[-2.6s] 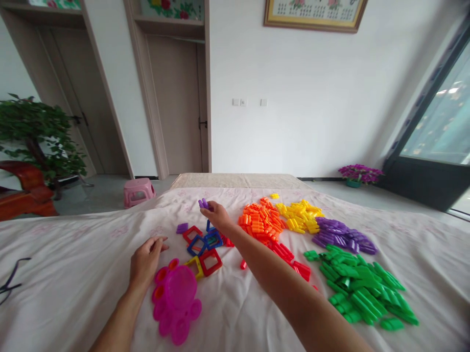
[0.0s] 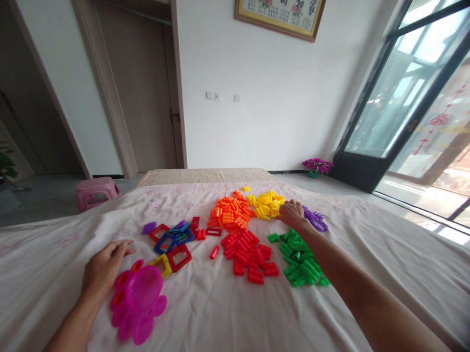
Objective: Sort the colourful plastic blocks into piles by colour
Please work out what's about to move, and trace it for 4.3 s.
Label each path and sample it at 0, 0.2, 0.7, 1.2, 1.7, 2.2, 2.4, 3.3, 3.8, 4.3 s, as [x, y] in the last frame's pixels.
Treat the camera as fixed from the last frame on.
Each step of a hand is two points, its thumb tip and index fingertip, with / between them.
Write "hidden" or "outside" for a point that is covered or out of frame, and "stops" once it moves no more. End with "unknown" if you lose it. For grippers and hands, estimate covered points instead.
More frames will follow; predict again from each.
purple plastic block: [181, 225] [181, 225] [221, 215] [258, 206] hidden hidden hidden hidden hidden hidden
purple plastic block: [149, 228] [149, 228] [149, 228] [149, 228] [149, 228] [149, 228] [144, 232] [281, 207] hidden hidden
right hand: [277, 216]/[282, 213] [255, 212]/[256, 213] [181, 220]/[179, 220] [260, 204]/[257, 201] [274, 201]/[269, 198] [147, 230]/[150, 223] [144, 234]/[147, 228] [283, 210]/[282, 204] [240, 267]/[229, 259] [221, 288]/[213, 281]

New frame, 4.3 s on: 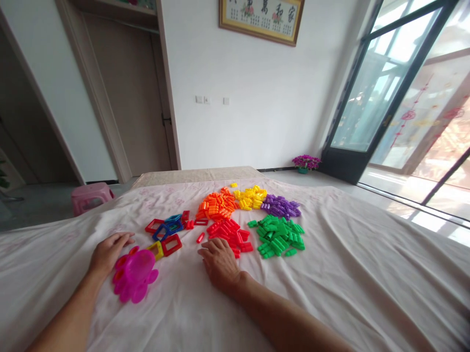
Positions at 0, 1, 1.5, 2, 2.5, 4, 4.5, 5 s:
pile of red blocks: [231, 235] [231, 235] [226, 236] [239, 230] [244, 222] stops
pile of green blocks: [279, 236] [295, 233] [291, 233] stops
left hand: [130, 234]/[132, 234] [119, 227]/[122, 227] [225, 257]/[219, 220] [240, 247]/[237, 221] [246, 222]/[245, 214] [223, 216]/[210, 204] [220, 218]/[210, 200] [206, 218]/[205, 206]
right hand: [202, 259]/[196, 255] [265, 226]/[259, 227] [227, 249]/[225, 225] [242, 250]/[241, 225] [244, 235]/[247, 216] [232, 200]/[232, 201] [240, 204]/[237, 200] [243, 207]/[241, 203]

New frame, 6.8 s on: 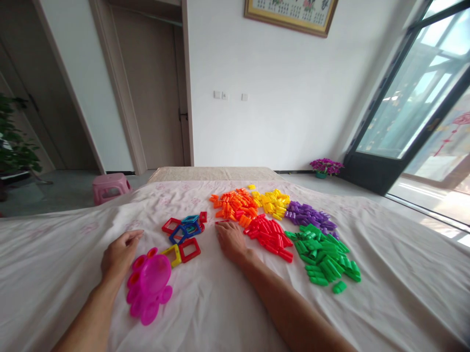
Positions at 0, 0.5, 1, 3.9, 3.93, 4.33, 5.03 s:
red rectangular tile: [222, 224] [220, 234] stops
red rectangular tile: [203, 217] [203, 217] [209, 218] [221, 231] stops
right hand: [220, 234]/[214, 226] [205, 224]/[198, 208] [213, 221]/[209, 220] [219, 237]/[216, 227] [219, 240]/[215, 228] [217, 234]/[217, 222] [197, 258]/[197, 256]

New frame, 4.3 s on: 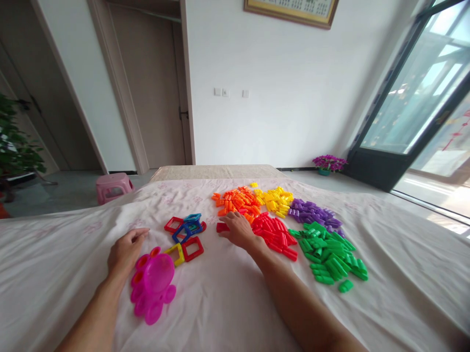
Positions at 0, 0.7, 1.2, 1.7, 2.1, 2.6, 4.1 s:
red square frame tile: [192, 248] [196, 249] [212, 240] [231, 245] stops
red square frame tile: [174, 225] [174, 225] [174, 225] [174, 225] [175, 225] [163, 219] [231, 237]
left hand: [144, 235]/[146, 232] [144, 234]/[147, 232] [157, 234]/[160, 231] [159, 235]/[163, 223] [167, 232]/[183, 220] [168, 221]/[165, 210] [237, 241]/[231, 230]
right hand: [220, 233]/[219, 221] [200, 257]/[200, 255] [215, 247]/[216, 249] [236, 253]/[231, 248] [237, 249]/[232, 246] [239, 243]/[234, 237] [248, 245]/[238, 227]

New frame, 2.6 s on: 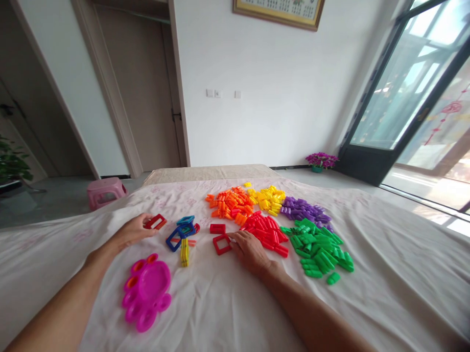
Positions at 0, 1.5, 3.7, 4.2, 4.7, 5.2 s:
red square frame tile: [155, 223] [224, 237] [224, 244] stops
left hand: [160, 225]/[158, 214] [229, 241]/[224, 231] [188, 224]/[182, 224] unknown
right hand: [232, 242]/[226, 237] [240, 244]/[231, 227] [240, 242]/[229, 227] [238, 242]/[228, 229] stops

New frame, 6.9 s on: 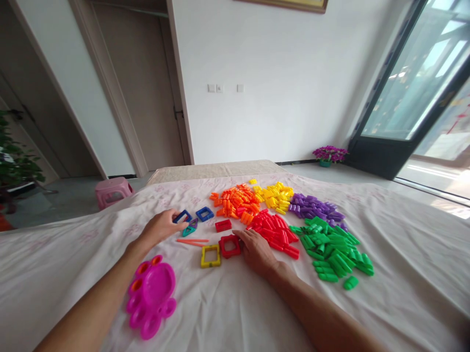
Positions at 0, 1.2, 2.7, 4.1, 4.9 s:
blue square frame tile: [182, 218] [207, 211] stops
purple triangle tile: [193, 224] [193, 224] hidden [199, 227] [207, 230]
teal plastic tile: [188, 231] [188, 231] [178, 225] hidden [182, 231]
red semicircle tile: [202, 228] [202, 228] [202, 228] [202, 228] [191, 215]
left hand: [191, 223]/[187, 217] [193, 220]/[192, 216] [184, 225]/[183, 218] [199, 227]/[199, 225] [192, 217]/[193, 215]

